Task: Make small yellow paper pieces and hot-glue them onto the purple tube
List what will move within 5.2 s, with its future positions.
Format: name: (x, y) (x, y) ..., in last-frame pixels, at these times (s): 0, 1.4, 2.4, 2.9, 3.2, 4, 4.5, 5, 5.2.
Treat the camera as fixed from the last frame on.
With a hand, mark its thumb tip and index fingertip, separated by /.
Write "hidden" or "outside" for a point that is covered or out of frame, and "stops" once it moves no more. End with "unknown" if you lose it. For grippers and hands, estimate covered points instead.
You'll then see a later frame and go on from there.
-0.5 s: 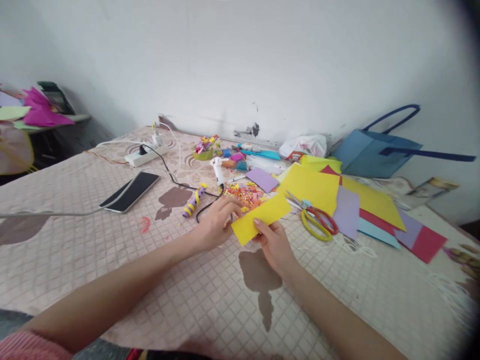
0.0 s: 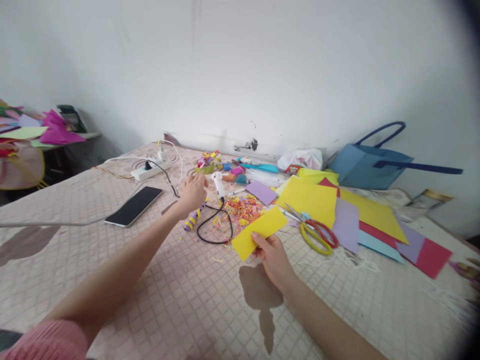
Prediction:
yellow paper piece with diagonal fold: (259, 232) (253, 221) (266, 237) (270, 237) (266, 234) (268, 265) stops
left hand: (200, 193)/(208, 187) (249, 238)/(241, 239) (248, 230)/(240, 226) (251, 232)/(249, 237) (249, 233)/(244, 236) (254, 243)/(251, 244) (256, 245)/(249, 248) (256, 245)/(249, 250) (254, 239)/(247, 246)
right hand: (252, 233)/(252, 235) (257, 232)/(258, 237) (250, 236)/(247, 237) (251, 236)/(248, 239) (252, 235)/(248, 236) (259, 241)/(261, 246) (258, 245)/(261, 250) stops

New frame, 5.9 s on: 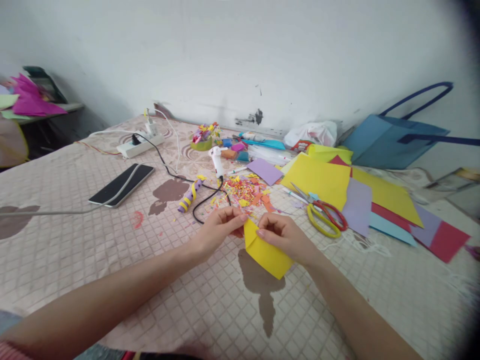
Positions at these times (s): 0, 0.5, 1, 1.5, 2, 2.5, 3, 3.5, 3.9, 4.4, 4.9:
left hand: (251, 218)/(246, 224) (248, 214)/(246, 224) (253, 224)/(246, 230) (252, 223)/(244, 230) (255, 231)/(246, 236) (254, 228)/(246, 233) (252, 220)/(245, 228) (249, 219)/(242, 227) (249, 212)/(243, 228) (255, 228)/(243, 233) (254, 228)/(243, 236)
right hand: (256, 231)/(262, 237) (256, 233)/(262, 238) (254, 234)/(260, 238) (257, 223)/(259, 237) (254, 228)/(259, 238) (257, 221)/(259, 237) (253, 229)/(257, 239) stops

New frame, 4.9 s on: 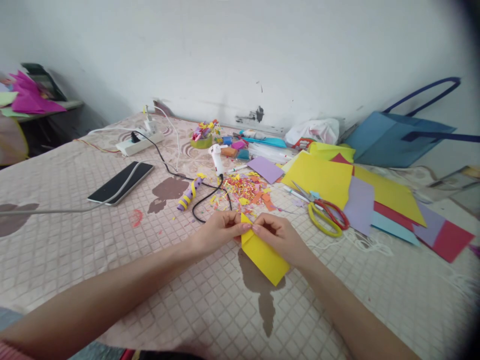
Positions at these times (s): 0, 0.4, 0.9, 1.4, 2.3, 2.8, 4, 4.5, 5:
yellow paper piece with diagonal fold: (263, 254) (262, 248) (265, 247) (264, 252) (262, 256) (262, 256) (259, 223) (255, 215) (243, 198)
left hand: (255, 227)/(243, 235) (255, 231)/(243, 239) (259, 240)/(246, 245) (256, 232)/(245, 237) (250, 216)/(243, 231) (256, 232)/(244, 243) (241, 207)/(238, 212) (244, 211)/(240, 211) (238, 195)/(236, 196)
right hand: (253, 227)/(257, 237) (256, 223)/(259, 232) (259, 221)/(263, 231) (254, 226)/(260, 236) (251, 230)/(257, 240) (254, 228)/(260, 238) (284, 202)/(270, 209) (272, 204)/(270, 211) (314, 211)/(325, 210)

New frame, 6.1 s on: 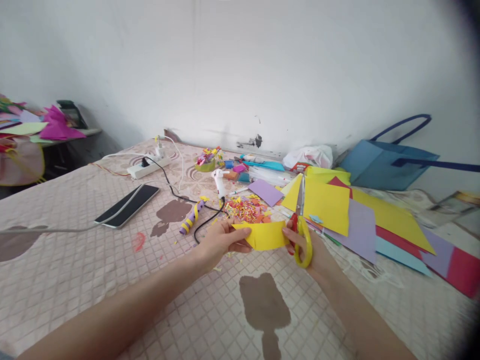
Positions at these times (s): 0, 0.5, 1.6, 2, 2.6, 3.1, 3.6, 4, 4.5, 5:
yellow paper piece with diagonal fold: (261, 235) (260, 224) (228, 193) (236, 201) (240, 206) (239, 207) (239, 207) (239, 207) (236, 213) (240, 218)
red and yellow scissors: (300, 228) (305, 228) (265, 255) (262, 256) (261, 256) stops
left hand: (253, 231)/(249, 232) (244, 220)/(240, 224) (221, 195)/(222, 195) (228, 201)/(231, 201) (232, 206)/(236, 206) (231, 206)/(234, 207) (232, 206)/(234, 207) (231, 205)/(235, 206) (237, 209)/(236, 212) (243, 215)/(242, 217)
right hand: (284, 228)/(289, 228) (291, 223)/(291, 229) (254, 266)/(257, 263) (252, 261)/(257, 263) (252, 260)/(258, 264) (252, 262)/(258, 264) (251, 261)/(261, 268) (251, 264)/(263, 270) (255, 258)/(258, 269) (256, 257)/(258, 269)

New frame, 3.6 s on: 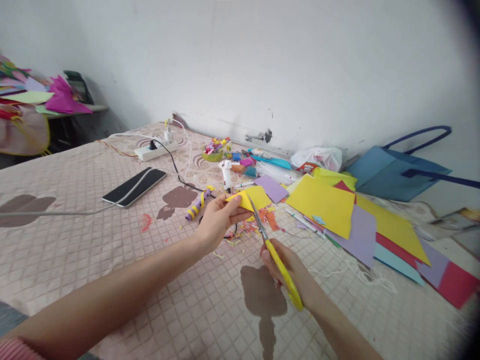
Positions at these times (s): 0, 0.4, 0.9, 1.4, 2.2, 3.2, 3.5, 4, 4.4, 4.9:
yellow paper piece with diagonal fold: (249, 199) (249, 199) (246, 205) (249, 210) (247, 211) (260, 237) (260, 238) (257, 234) (259, 236) (261, 243)
red and yellow scissors: (271, 248) (270, 248) (272, 249) (273, 249) (292, 233) (328, 233) stops
small yellow paper rectangle: hidden hidden (258, 203) (262, 207) (257, 213) (262, 257) (262, 257) (263, 252) (278, 224) (300, 226)
left hand: (243, 197)/(244, 198) (242, 196)/(245, 197) (247, 201)/(246, 204) (253, 207)/(251, 209) (247, 206)/(248, 210) (267, 236)/(256, 234) (261, 227)/(252, 235) (258, 221)/(249, 230) (258, 222)/(250, 230) (262, 228)/(253, 236)
right hand: (256, 252)/(264, 260) (255, 255)/(265, 262) (261, 250)/(261, 260) (262, 249)/(261, 261) (279, 232)/(284, 234) (263, 242)/(261, 247) (264, 238)/(267, 250) (264, 239)/(265, 228) (293, 216)/(297, 220) (261, 239)/(261, 246)

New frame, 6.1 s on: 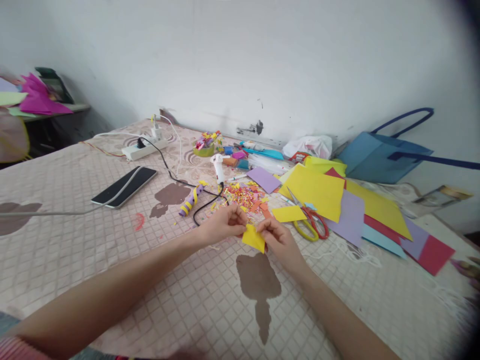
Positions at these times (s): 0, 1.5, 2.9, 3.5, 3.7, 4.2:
yellow paper piece with diagonal fold: (253, 238) (254, 221) (253, 233) (255, 237) (256, 241) (254, 248)
left hand: (249, 233)/(246, 224) (255, 228)/(247, 227) (256, 231)/(250, 233) (256, 233)/(250, 236) (256, 235)/(250, 238) (255, 241)/(250, 245)
right hand: (260, 231)/(258, 233) (260, 229)/(261, 231) (255, 231)/(256, 236) (260, 227)/(259, 239) (256, 232)/(258, 239) (254, 238)/(257, 245)

